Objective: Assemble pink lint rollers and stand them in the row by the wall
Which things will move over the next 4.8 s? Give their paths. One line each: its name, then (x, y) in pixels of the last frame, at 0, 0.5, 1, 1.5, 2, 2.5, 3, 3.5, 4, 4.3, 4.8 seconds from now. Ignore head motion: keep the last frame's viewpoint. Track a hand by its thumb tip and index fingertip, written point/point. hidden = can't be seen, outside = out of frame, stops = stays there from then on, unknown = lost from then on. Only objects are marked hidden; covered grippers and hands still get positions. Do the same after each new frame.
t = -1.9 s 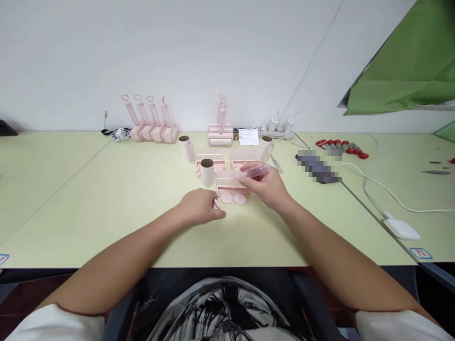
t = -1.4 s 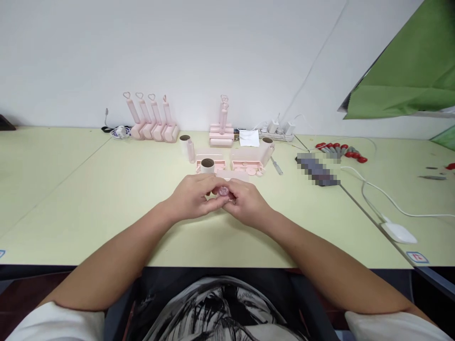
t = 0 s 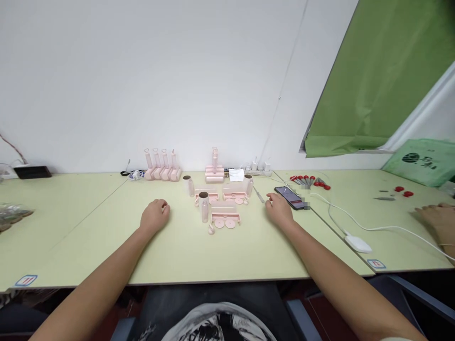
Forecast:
slim gray utility knife: (259, 195) (259, 195) (259, 195) (266, 189) (265, 188) stops
left hand: (167, 206)/(167, 207) (169, 207)/(162, 206) (169, 206)/(162, 205) (168, 204)/(163, 204) (168, 203)/(162, 203) (168, 203)/(162, 203) (169, 202)/(162, 201) (167, 201)/(162, 200) (200, 190)/(200, 190) (202, 200)/(205, 197) (200, 197)/(205, 194)
right hand: (269, 201)/(266, 197) (267, 205)/(271, 205) (262, 202)/(262, 204) (262, 197)/(265, 200) (258, 198)/(256, 197) (262, 195)/(262, 191) (258, 195)/(258, 195) (261, 196)/(261, 196) (239, 194)/(237, 197) (216, 216)/(215, 218) (220, 213)/(219, 214)

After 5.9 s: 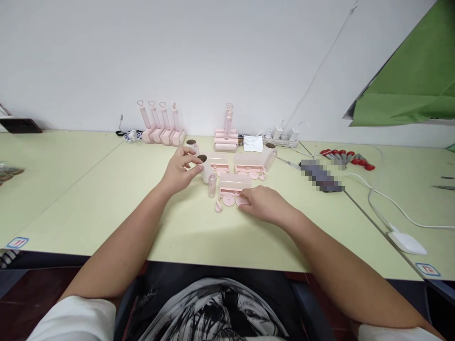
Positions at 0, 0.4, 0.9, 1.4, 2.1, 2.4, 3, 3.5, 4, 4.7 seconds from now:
white adhesive roll: (205, 168) (194, 165) (191, 162) (199, 166) (219, 197) (219, 197) (215, 187) (214, 185) (206, 187) (192, 138)
round pink end cap: (241, 201) (241, 201) (241, 203) (240, 206) (234, 196) (232, 196) (227, 181) (225, 181) (209, 167) hidden
left hand: (203, 166)/(202, 165) (194, 154)/(190, 156) (200, 159)/(186, 143) (210, 173)/(198, 153) (231, 209)/(231, 192) (231, 210)/(232, 190) (230, 197)/(224, 173) (229, 196)/(220, 173) (215, 175)/(213, 163) (184, 155)/(183, 143)
right hand: (243, 204)/(244, 203) (244, 206)/(248, 207) (245, 208)/(248, 209) (244, 212)/(245, 208) (234, 204)/(237, 191) (232, 205)/(235, 193) (236, 203)/(242, 179) (234, 202)/(239, 175) (236, 195)/(233, 191) (233, 210)/(232, 206)

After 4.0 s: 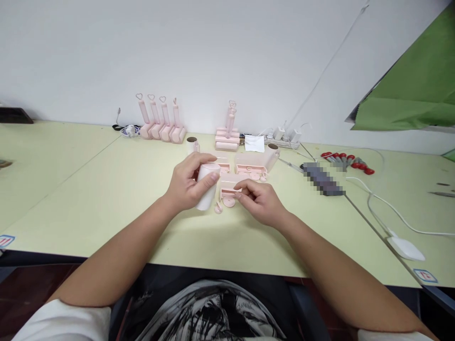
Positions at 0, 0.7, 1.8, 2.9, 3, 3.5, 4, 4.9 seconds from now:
white adhesive roll: (207, 188) (194, 136) (224, 175) (224, 190) (224, 190) (223, 182) (223, 181) (221, 176)
round pink end cap: (211, 167) hidden (200, 174) hidden hidden hidden hidden hidden
round pink end cap: (229, 201) (231, 204) (254, 180) (247, 186) (246, 186) (244, 174) (244, 175) (236, 163)
left hand: (217, 175)/(216, 163) (186, 154)/(184, 141) (212, 178)/(210, 167) (223, 207)/(228, 197) (222, 206)/(227, 196) (222, 197)/(228, 186) (225, 196)/(226, 185) (221, 191)/(222, 172)
right hand: (237, 197)/(234, 192) (233, 211)/(232, 207) (253, 190)/(254, 174) (247, 197)/(243, 181) (246, 197)/(243, 181) (253, 195)/(256, 173) (263, 188)/(275, 167) (252, 190)/(253, 169)

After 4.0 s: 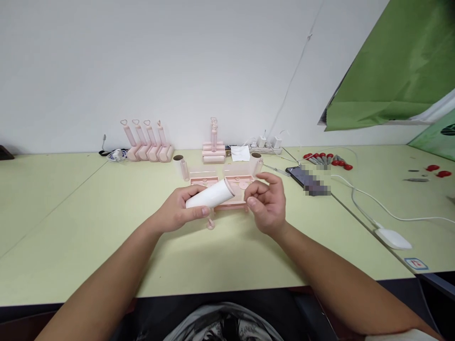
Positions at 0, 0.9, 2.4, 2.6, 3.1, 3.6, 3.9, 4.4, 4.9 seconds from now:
white adhesive roll: (210, 196) (207, 192) (190, 183) (192, 185) (212, 198) (219, 200) (214, 196) stops
round pink end cap: (230, 188) (220, 177) (198, 160) (200, 162) (218, 178) (224, 181) (216, 176) stops
pink roller frame: (230, 206) (230, 206) (247, 231) (245, 233) (248, 180) (234, 189) (230, 193) stops
left hand: (213, 212)/(214, 199) (208, 208)/(209, 187) (187, 193)/(193, 175) (190, 195)/(195, 177) (216, 218)/(206, 171) (226, 218)/(216, 175) (222, 215)/(206, 171) (221, 214)/(204, 170) (220, 211)/(204, 170)
right hand: (248, 199)/(257, 177) (240, 202)/(237, 181) (260, 217)/(253, 218) (256, 217)/(254, 220) (243, 177)/(240, 183) (235, 186)/(230, 190) (231, 195)/(224, 180) (228, 202)/(229, 174) (222, 210)/(232, 174)

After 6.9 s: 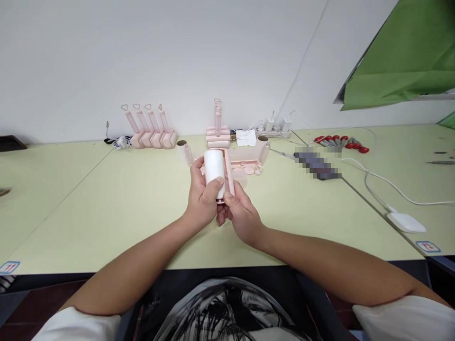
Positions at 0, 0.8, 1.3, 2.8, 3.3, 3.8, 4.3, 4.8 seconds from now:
white adhesive roll: (215, 173) (215, 174) (215, 174) (235, 165) (214, 177) (176, 164) stops
pink roller frame: (228, 174) (228, 174) (228, 174) (251, 163) (229, 173) (189, 160) stops
left hand: (222, 176)/(209, 159) (222, 175)/(210, 159) (223, 177)/(211, 162) (197, 166)/(181, 149) (229, 189)/(215, 161) (185, 160)/(188, 159) (184, 161)/(188, 159) (188, 162)/(187, 157)
right hand: (222, 191)/(217, 185) (224, 190)/(217, 184) (225, 192)/(217, 183) (240, 182)/(235, 181) (221, 200)/(224, 189) (217, 207)/(216, 202) (213, 210)/(218, 205) (212, 208)/(217, 203)

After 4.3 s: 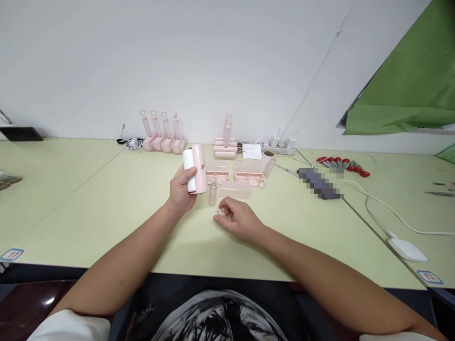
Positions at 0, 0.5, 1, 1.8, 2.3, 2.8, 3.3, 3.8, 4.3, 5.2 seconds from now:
translucent pink handle: (213, 193) (213, 193) (213, 193) (227, 186) (229, 193) (231, 194) (232, 194) (232, 195) (233, 196) (238, 193)
white adhesive roll: (189, 170) (190, 168) (192, 170) (195, 172) (204, 182) (205, 182) (208, 183) (208, 184) (211, 185) (202, 173)
pink roller frame: (200, 168) (201, 167) (203, 168) (207, 172) (215, 185) (215, 186) (218, 187) (219, 188) (221, 189) (220, 177)
left hand: (196, 167)/(198, 166) (199, 168)/(197, 164) (201, 169)/(199, 163) (204, 172)/(206, 166) (212, 185)/(218, 175) (214, 186)/(218, 173) (218, 189)/(218, 173) (219, 190)/(219, 174) (221, 192)/(221, 176) (224, 194)/(228, 188)
right hand: (217, 217)/(221, 213) (216, 216)/(220, 211) (217, 209)/(222, 210) (221, 192)/(224, 193) (229, 199)/(222, 190) (229, 198)/(223, 190) (228, 199)/(225, 193) (228, 198)/(227, 198) (228, 198)/(226, 203) (228, 193)/(230, 185)

